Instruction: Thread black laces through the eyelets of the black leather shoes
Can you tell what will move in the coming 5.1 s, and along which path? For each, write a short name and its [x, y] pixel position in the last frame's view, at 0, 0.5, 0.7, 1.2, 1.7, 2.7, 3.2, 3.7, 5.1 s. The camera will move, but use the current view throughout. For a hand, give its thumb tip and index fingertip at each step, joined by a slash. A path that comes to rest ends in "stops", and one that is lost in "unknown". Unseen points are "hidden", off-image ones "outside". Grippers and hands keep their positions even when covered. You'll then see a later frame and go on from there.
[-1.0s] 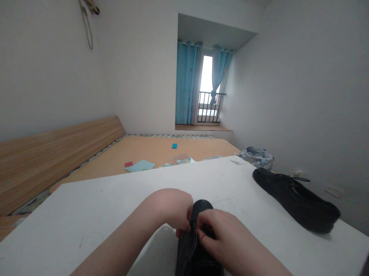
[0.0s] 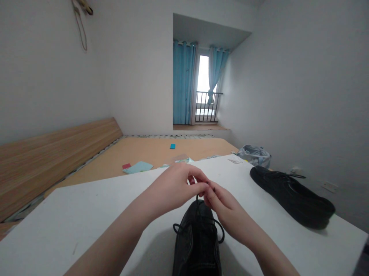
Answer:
black leather shoe: [197, 245] [197, 245] [197, 245] [197, 245] [197, 245] [196, 252] [196, 254] [196, 256] [203, 250]
black shoelace: [201, 201] [205, 214] [205, 214] [207, 199] [212, 219] [213, 225] [217, 238] [223, 261] [220, 204]
left hand: [208, 185]/[210, 190] [215, 195]/[220, 200] [217, 196]/[220, 202] [211, 182]/[211, 188] [214, 180]/[213, 185] [201, 219]/[199, 222] [198, 219]/[210, 224] [202, 227]/[206, 225] [181, 159]/[181, 156]
right hand: [203, 187]/[200, 196] [209, 205]/[202, 194] [208, 207]/[202, 196] [211, 184]/[198, 195] [216, 181]/[215, 199] [219, 230]/[220, 243] unknown

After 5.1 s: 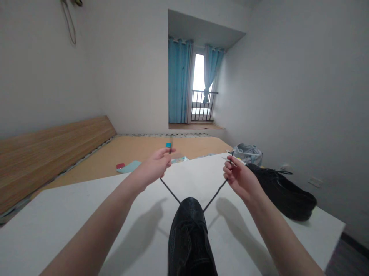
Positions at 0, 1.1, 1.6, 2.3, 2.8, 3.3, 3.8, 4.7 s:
black leather shoe: [191, 242] [191, 242] [184, 245] [185, 248] stops
black shoelace: [211, 201] [205, 222] [186, 223] [196, 221] [190, 230] [203, 225] [197, 209] [200, 214]
left hand: [173, 158]/[174, 155] [200, 221]/[195, 226] [174, 214]/[187, 219] [176, 239]/[172, 250] [178, 240]/[172, 253] [204, 204]/[203, 212] [206, 184]/[208, 186] [210, 189]/[211, 193]
right hand: [227, 157]/[228, 161] [205, 229]/[201, 228] [204, 229]/[190, 228] [202, 252]/[190, 244] [197, 244]/[189, 244] [205, 206]/[203, 209] [212, 186]/[212, 181] [207, 187]/[203, 186]

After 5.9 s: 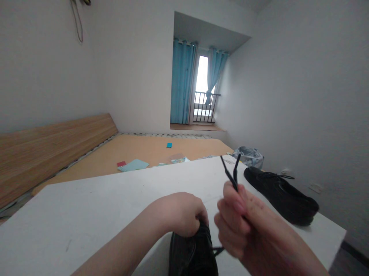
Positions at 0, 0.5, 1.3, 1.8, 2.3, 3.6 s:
black shoelace: [232, 182] [213, 180] [200, 193] [197, 189] [197, 184] [199, 199]
left hand: [197, 229]/[209, 238] [221, 202]/[210, 219] [202, 172]/[202, 187] [206, 179]/[204, 185] [208, 195]/[212, 198] [198, 186]/[200, 190]
right hand: [236, 187]/[233, 218] [212, 159]/[205, 165] [203, 176]/[201, 178] [208, 194]/[202, 209] [195, 203]/[198, 204] [198, 187]/[192, 190]

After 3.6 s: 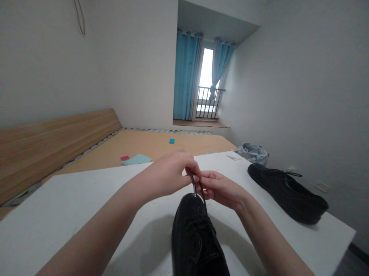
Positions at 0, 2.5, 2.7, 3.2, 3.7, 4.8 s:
black shoelace: [199, 192] [216, 220] [209, 219] [204, 228] [205, 227] [208, 219]
left hand: [198, 178]/[201, 182] [192, 238]/[187, 233] [188, 234]/[190, 232] [185, 231]/[182, 251] [174, 253]/[169, 273] [198, 235]/[206, 237]
right hand: [198, 179]/[192, 182] [202, 219]/[214, 236] [198, 226]/[208, 232] [213, 228]/[222, 239] [229, 238]/[224, 247] [193, 241]/[206, 246]

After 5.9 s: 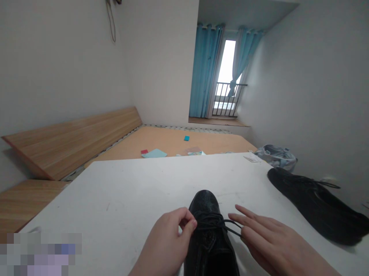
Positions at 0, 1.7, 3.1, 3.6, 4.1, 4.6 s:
black leather shoe: [209, 236] [263, 203] [275, 193] stops
black leather shoe: [318, 207] [318, 207] hidden hidden [210, 246] [217, 243]
black shoelace: [216, 223] [273, 173] stops
black shoelace: [317, 184] [317, 184] hidden hidden [211, 217] [222, 208]
right hand: [250, 238]/[235, 232] [272, 211]/[279, 203] unknown

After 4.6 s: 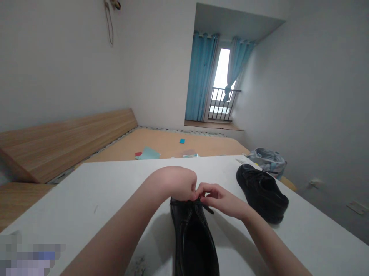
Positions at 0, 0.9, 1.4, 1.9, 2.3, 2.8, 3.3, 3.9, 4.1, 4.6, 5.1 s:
black leather shoe: [195, 236] [187, 224] [179, 231] [182, 234] [187, 227] [190, 225] [189, 221] [189, 221] [189, 221] [185, 224] [183, 226]
black shoelace: [201, 202] [202, 193] [190, 186] [195, 187] [194, 186] [195, 186] [193, 184] [190, 191] [190, 193] [201, 216] [185, 197]
left hand: [191, 198]/[185, 203] [192, 212]/[188, 205] [188, 215]/[184, 208] [189, 212]/[196, 203] [188, 208]/[184, 207] [188, 208]/[189, 203] [193, 203]/[184, 200] [190, 162]/[183, 170] [191, 141]/[177, 161] [185, 202]/[182, 203] [198, 193]/[188, 203]
right hand: [198, 200]/[194, 202] [215, 170]/[216, 176] [203, 186]/[194, 178] [189, 214]/[188, 185] [191, 208]/[190, 189] [192, 204]/[190, 189] [192, 193]/[193, 200] [225, 177]/[231, 187] [215, 175]/[215, 188] [211, 193]/[212, 216] [192, 202]/[190, 203]

